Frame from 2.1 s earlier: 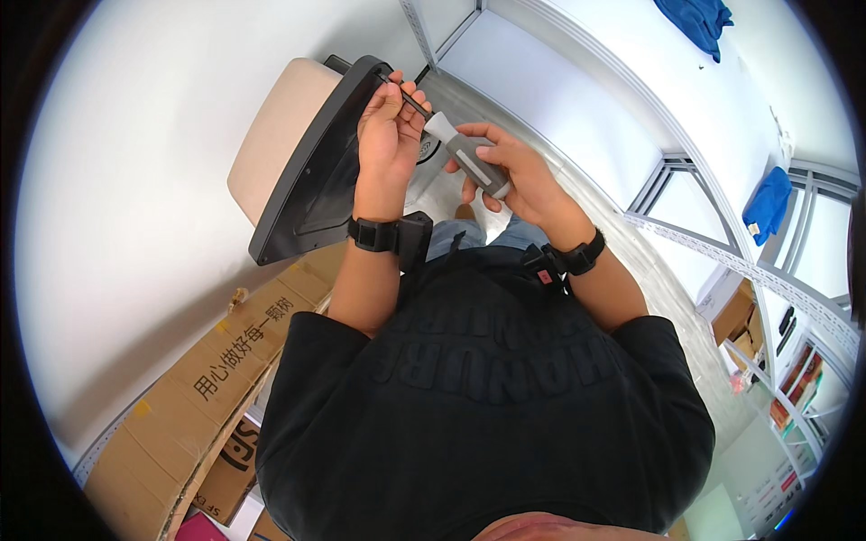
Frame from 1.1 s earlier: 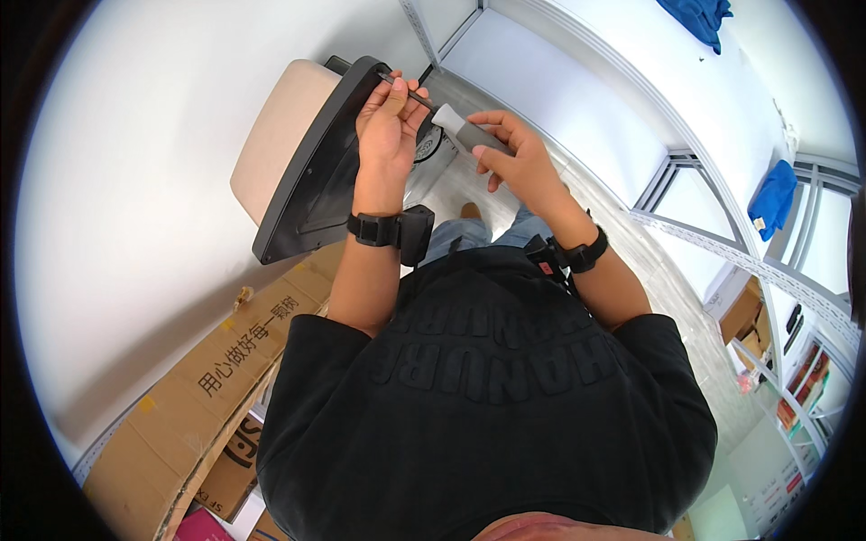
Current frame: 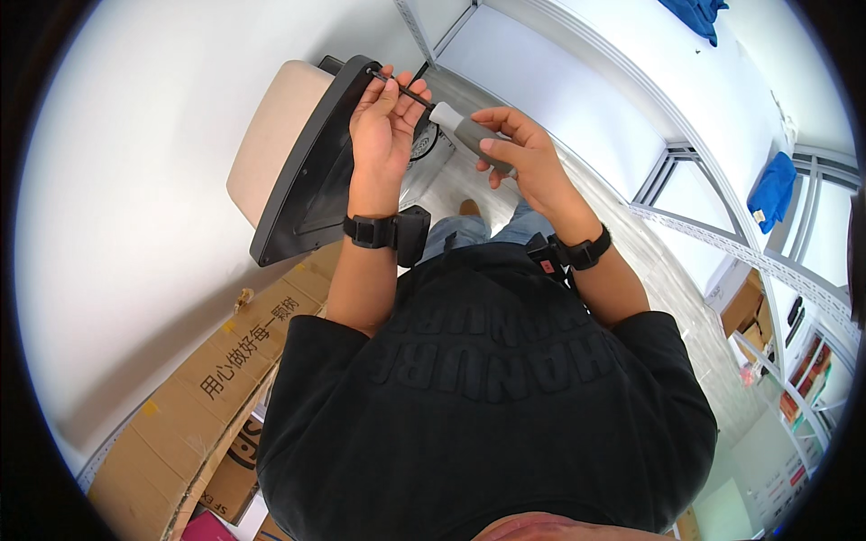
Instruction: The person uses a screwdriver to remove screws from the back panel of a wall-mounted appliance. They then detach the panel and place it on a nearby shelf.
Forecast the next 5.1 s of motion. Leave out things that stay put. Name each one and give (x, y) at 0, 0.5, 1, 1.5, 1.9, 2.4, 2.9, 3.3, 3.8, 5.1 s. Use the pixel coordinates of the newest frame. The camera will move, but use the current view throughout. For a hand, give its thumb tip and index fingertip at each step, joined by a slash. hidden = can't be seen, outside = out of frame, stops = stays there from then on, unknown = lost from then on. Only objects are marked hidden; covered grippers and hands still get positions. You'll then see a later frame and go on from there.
gray-handled screwdriver: (448, 119) (466, 121) (640, 138) (740, 154) (737, 146) (732, 147) (642, 91) (480, 127) (458, 142) (456, 140)
small dark screw: (371, 72) (382, 74) (613, 56) (721, 77) stops
left hand: (388, 82)/(392, 70) (376, 81)/(394, 66) (589, 50)/(597, 53) (708, 74)/(706, 74) (703, 76)/(700, 73) (702, 75)/(699, 70) (592, 41)/(602, 43) (426, 104)/(433, 97) (410, 114)/(415, 104) (422, 110)/(421, 107)
right hand: (486, 141)/(473, 121) (511, 143)/(499, 125) (668, 172)/(654, 150) (750, 181)/(741, 168) (745, 169)/(737, 158) (741, 170)/(732, 160) (672, 112)/(655, 100) (513, 138)/(499, 134) (487, 150)/(475, 148) (475, 164)/(476, 137)

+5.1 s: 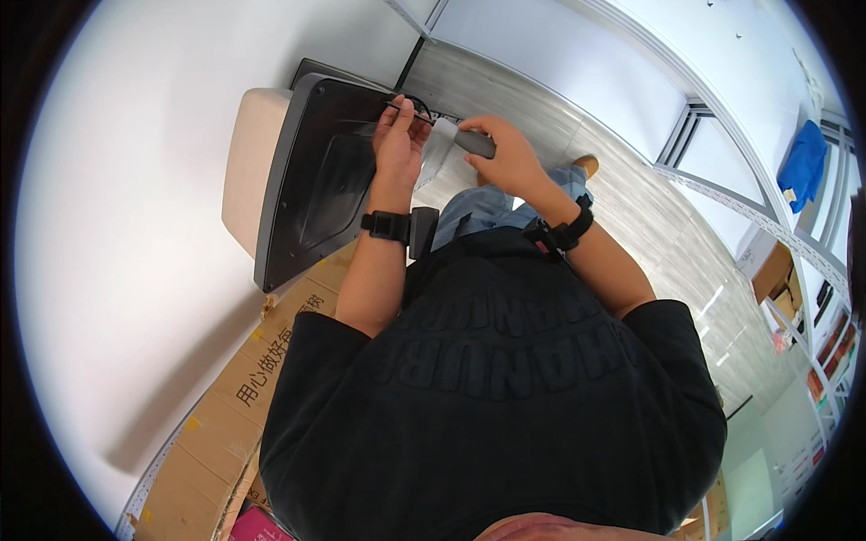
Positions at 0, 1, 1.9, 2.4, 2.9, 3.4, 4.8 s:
gray-handled screwdriver: (445, 130) (448, 133) (447, 132) (449, 133) (453, 135) (536, 129) (750, 121)
small dark screw: hidden hidden hidden (386, 99) (386, 101) (476, 70) (731, 51)
left hand: (405, 102)/(403, 99) (404, 102)/(404, 98) (400, 101)/(403, 98) (397, 101)/(403, 96) (386, 106)/(399, 97) (466, 69)/(476, 65) (714, 48)/(716, 38)
right hand: (468, 155)/(465, 125) (477, 144)/(467, 140) (467, 155)/(467, 133) (471, 159)/(466, 138) (477, 166)/(472, 142) (557, 160)/(549, 138) (759, 153)/(747, 135)

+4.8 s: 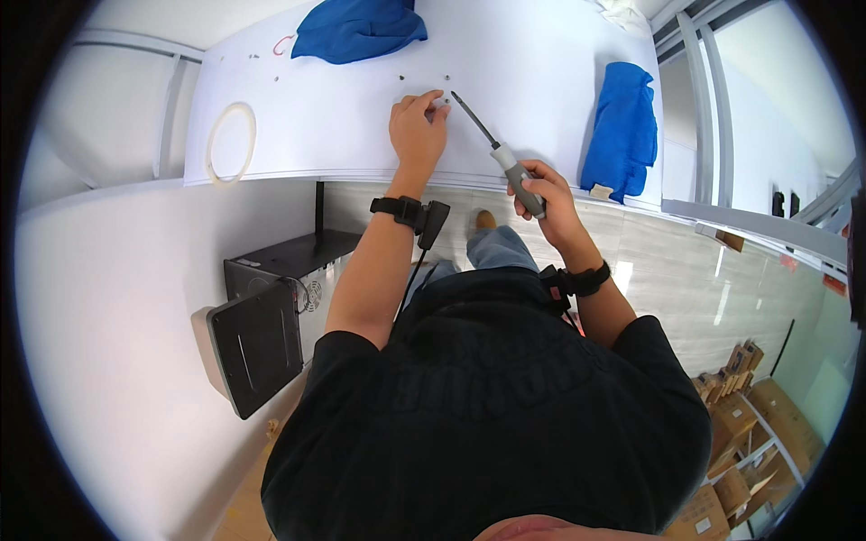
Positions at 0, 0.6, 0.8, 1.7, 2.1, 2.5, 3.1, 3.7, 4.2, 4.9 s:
gray-handled screwdriver: (502, 156) (319, 290) (303, 356) (282, 405) stops
left hand: (444, 107)/(441, 95) (280, 293)/(281, 282) (276, 362)/(273, 352) (252, 396)/(253, 385) stops
right hand: (527, 181)/(512, 169) (337, 292)/(333, 287) (315, 364)/(310, 352) (292, 417)/(290, 404) (292, 417)/(289, 404) (293, 421)/(286, 404) (290, 427)/(286, 406) (302, 418)/(290, 396) (298, 421)/(289, 401) (294, 411)/(291, 397)

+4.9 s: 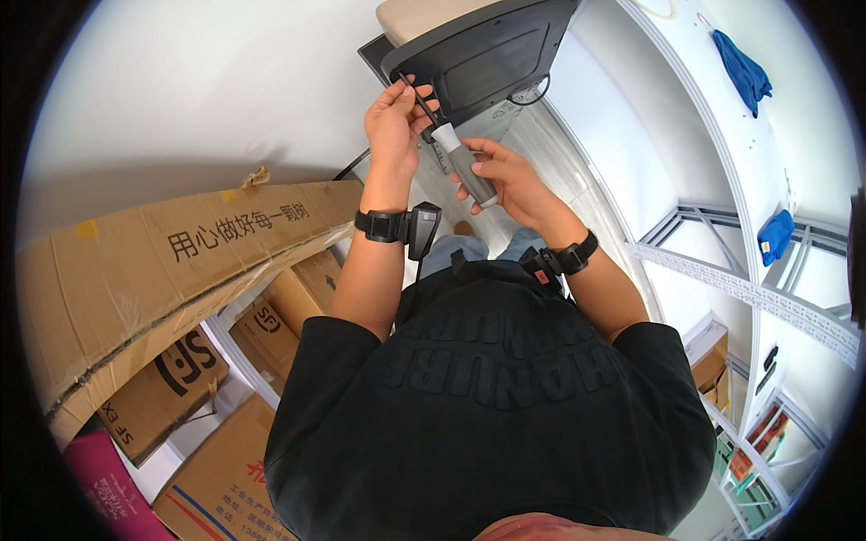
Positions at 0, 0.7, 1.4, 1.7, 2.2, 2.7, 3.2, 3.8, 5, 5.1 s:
gray-handled screwdriver: (447, 138) (449, 141) (471, 154) (540, 159) (708, 180) (736, 164) (739, 152) (714, 128) (462, 171) (459, 170)
small dark screw: (401, 74) (401, 73) (412, 87) (493, 90) (714, 113) (730, 95) (726, 93) (730, 90) hidden hidden
left hand: (406, 88)/(413, 80) (407, 90)/(414, 78) (402, 91)/(419, 85) (476, 89)/(487, 87) (699, 99)/(699, 103) (723, 95)/(719, 93) (715, 93)/(717, 92) (686, 72)/(683, 72) (422, 130)/(429, 124) (421, 128)/(429, 122)
right hand: (476, 161)/(459, 146) (475, 172)/(462, 146) (502, 184)/(485, 159) (571, 184)/(549, 167) (716, 204)/(705, 190) (739, 181)/(732, 173) (741, 166)/(735, 160) (723, 147)/(713, 138) (482, 186)/(474, 182) (478, 185)/(470, 181)

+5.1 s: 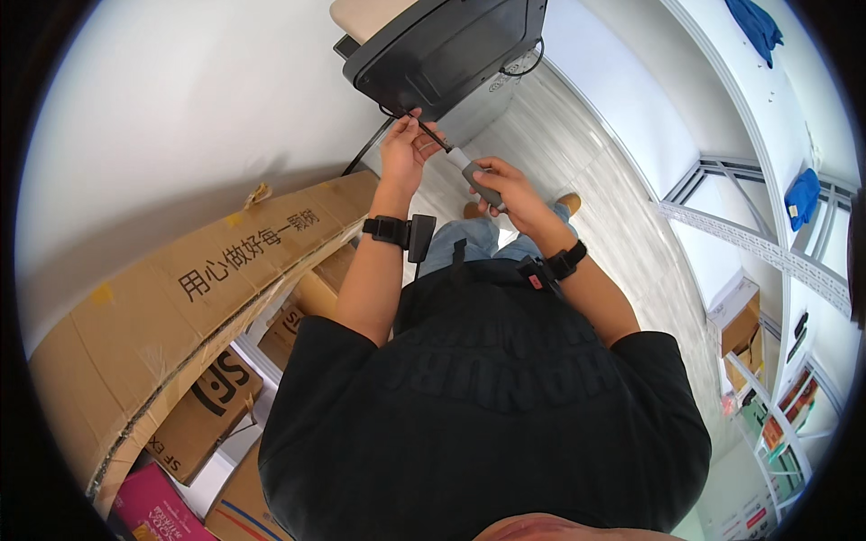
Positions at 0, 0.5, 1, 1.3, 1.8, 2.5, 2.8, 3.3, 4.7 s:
right hand: (478, 173)/(471, 169) (474, 169)/(467, 165) (474, 168)/(465, 168) (460, 177)/(465, 161) (472, 171)/(465, 164) (464, 184)/(470, 159) (470, 174)/(462, 161) (459, 179)/(463, 161) (461, 180)/(462, 163)

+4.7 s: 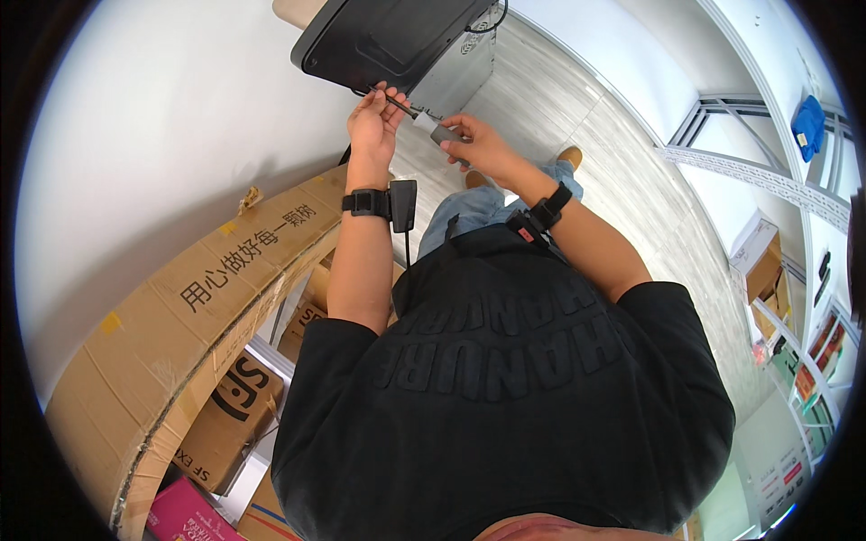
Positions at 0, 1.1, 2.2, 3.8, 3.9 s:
gray-handled screwdriver: (425, 123) (572, 106) (735, 50) (468, 119) (464, 126)
small dark screw: (372, 88) (512, 48) outside hidden hidden
left hand: (377, 92)/(385, 85) (507, 46)/(517, 45) outside (416, 101)/(422, 93) (413, 106)/(419, 99)
right hand: (440, 145)/(440, 128) (594, 128)/(584, 115) (748, 72)/(736, 64) (494, 118)/(488, 122) (488, 125)/(482, 129)

